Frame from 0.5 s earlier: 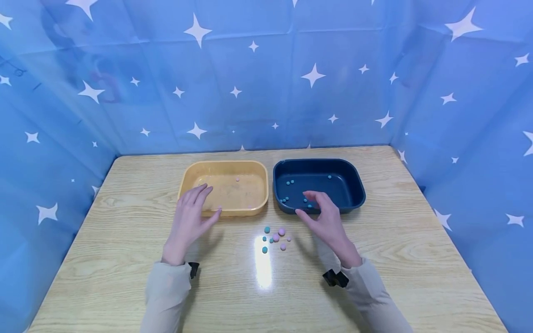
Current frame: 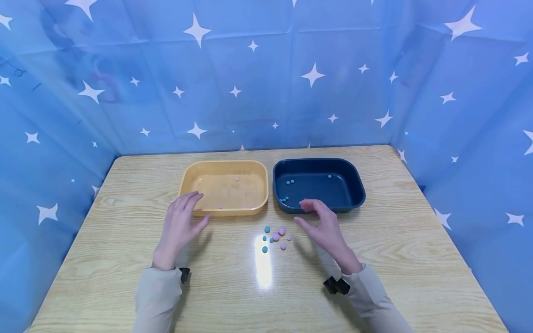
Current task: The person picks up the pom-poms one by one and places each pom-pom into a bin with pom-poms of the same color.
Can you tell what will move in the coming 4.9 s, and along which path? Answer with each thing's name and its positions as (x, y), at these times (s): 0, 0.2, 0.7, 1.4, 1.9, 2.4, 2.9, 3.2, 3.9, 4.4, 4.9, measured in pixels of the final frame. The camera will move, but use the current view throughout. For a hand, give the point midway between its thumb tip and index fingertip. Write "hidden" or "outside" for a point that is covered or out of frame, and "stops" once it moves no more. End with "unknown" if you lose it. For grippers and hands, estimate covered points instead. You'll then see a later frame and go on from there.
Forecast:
large pink pom-pom: (281, 231) (281, 231) (281, 231) (281, 231) (281, 231) (281, 231) (281, 231) (282, 230) (280, 224) (277, 218) (270, 208)
right hand: (305, 213) (304, 218) (298, 226) (288, 230) (286, 228) (284, 230) (285, 232) (285, 231) (283, 225) (281, 217) (274, 207)

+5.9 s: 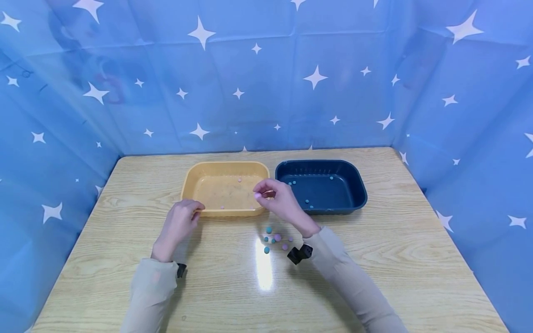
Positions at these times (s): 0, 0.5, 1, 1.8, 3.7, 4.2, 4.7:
large pink pom-pom: (258, 196) (251, 193) (245, 190) (235, 184) (229, 180) hidden hidden
right hand: (262, 195) (255, 191) (249, 188) (239, 182) (234, 178) (235, 177) (239, 176)

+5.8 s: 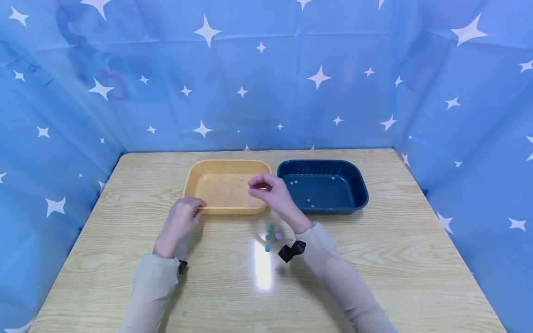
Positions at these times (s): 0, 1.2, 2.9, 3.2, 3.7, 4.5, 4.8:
large pink pom-pom: (279, 236) (279, 236) (279, 236) (278, 235) (278, 234) (274, 225) (271, 222)
right hand: (256, 188) (276, 213) (281, 234) (281, 235) (280, 234) (278, 225) (276, 221)

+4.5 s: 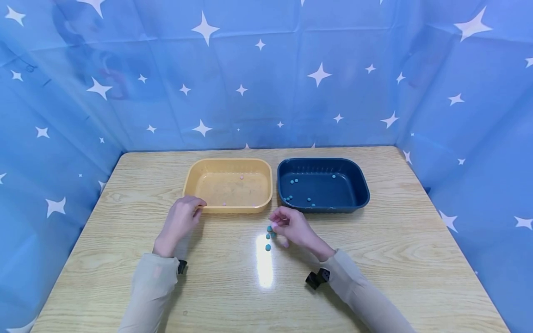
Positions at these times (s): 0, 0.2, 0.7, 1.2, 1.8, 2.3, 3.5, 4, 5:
large pink pom-pom: (274, 225) (271, 222) (266, 214) (258, 205) (249, 196) (244, 191) (236, 182) (235, 180) hidden
right hand: (278, 224) (276, 221) (270, 211) (261, 203) (253, 194) (248, 188) (240, 179) stops

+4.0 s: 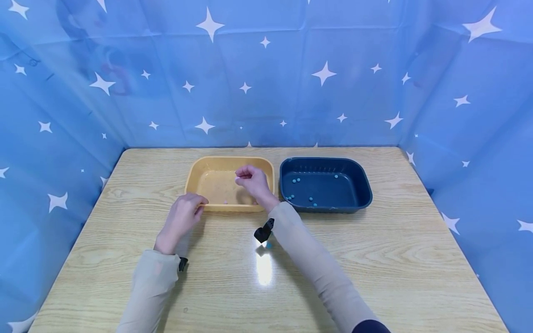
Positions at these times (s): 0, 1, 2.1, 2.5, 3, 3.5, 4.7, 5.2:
right hand: (242, 177) (246, 176) (260, 190) (270, 199) (282, 216) (287, 230) (289, 245) (289, 244)

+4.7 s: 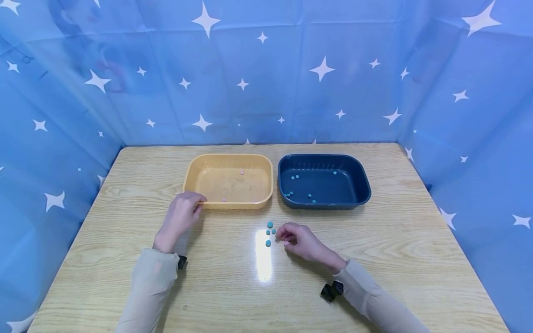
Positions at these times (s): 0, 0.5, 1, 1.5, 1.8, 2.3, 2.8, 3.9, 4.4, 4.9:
medium pink pom-pom: (286, 242) (287, 240) (282, 228) (273, 208) (266, 198) (252, 187) (241, 181) (226, 170) (220, 196) (220, 196)
right hand: (288, 242) (288, 241) (283, 227) (277, 207) (270, 196) (257, 185) (245, 178) (232, 169) (232, 168) (238, 171)

